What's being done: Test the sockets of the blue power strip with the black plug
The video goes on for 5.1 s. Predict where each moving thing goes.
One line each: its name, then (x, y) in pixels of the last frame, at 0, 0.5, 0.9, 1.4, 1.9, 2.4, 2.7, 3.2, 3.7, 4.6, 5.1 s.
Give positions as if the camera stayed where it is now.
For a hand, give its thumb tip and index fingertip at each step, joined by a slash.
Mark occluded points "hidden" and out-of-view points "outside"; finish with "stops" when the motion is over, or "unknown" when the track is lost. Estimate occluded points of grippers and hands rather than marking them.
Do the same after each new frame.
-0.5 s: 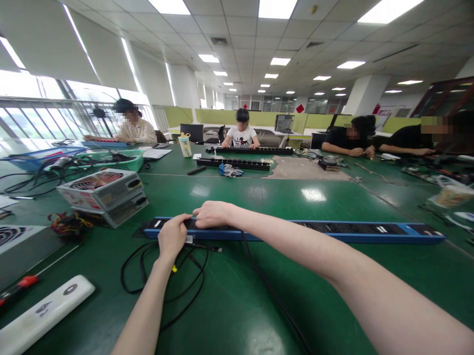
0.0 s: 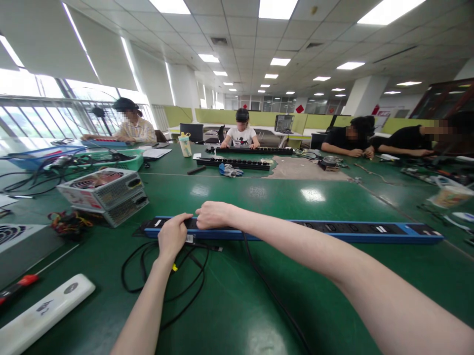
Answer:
black plug with power cord: (203, 223) (205, 217) (216, 219) (216, 223) (216, 220) (218, 220) (217, 222) (215, 223) stops
left hand: (182, 222)/(191, 215) (182, 222)/(191, 215) (181, 222)/(191, 215) (182, 222)/(192, 216) (202, 221)/(210, 216) (203, 222)/(211, 217) (203, 221)/(210, 219) (203, 221)/(208, 221) (203, 221)/(209, 221) (203, 221)/(211, 218) (203, 222)/(211, 217)
right hand: (203, 222)/(208, 223) (204, 218)/(207, 219) (215, 217)/(214, 218) (215, 225)/(217, 224) (218, 221)/(216, 221) (219, 215)/(213, 219) (215, 219)/(211, 220) (213, 219)/(209, 220) stops

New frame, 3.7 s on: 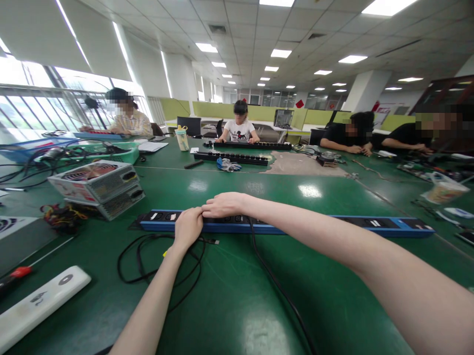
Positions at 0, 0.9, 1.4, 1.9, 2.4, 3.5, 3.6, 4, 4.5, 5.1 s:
black plug with power cord: (212, 217) (210, 218) (210, 219) (211, 213) (227, 187) (256, 214) (254, 215) (251, 218) (251, 218) (247, 218)
left hand: (200, 214)/(205, 215) (200, 215)/(207, 211) (200, 215)/(207, 211) (200, 215)/(206, 211) (200, 215)/(209, 209) (238, 220)/(242, 211) stops
right hand: (210, 215)/(209, 216) (208, 217)/(209, 220) (209, 216)/(210, 219) (208, 216)/(209, 218) (237, 187)/(231, 181) (253, 210)/(258, 212) (252, 211)/(256, 213) (250, 213)/(254, 214) (251, 215)/(254, 215) (249, 214)/(250, 212)

